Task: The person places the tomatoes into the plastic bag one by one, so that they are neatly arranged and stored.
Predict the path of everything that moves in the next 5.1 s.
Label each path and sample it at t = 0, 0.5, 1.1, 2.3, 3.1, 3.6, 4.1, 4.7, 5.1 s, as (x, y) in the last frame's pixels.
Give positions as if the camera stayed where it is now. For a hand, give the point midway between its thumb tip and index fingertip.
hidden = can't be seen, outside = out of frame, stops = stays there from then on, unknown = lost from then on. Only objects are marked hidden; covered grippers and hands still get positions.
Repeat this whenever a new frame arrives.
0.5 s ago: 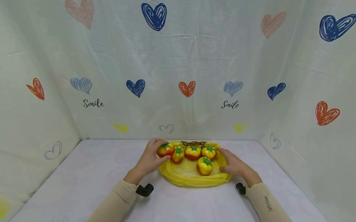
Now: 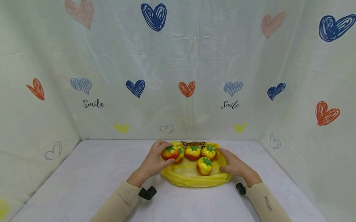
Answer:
red and yellow toy tomato: (171, 154) (175, 156) (179, 159) (188, 165) stops
left hand: (172, 155) (176, 158) (181, 161) (189, 168) stops

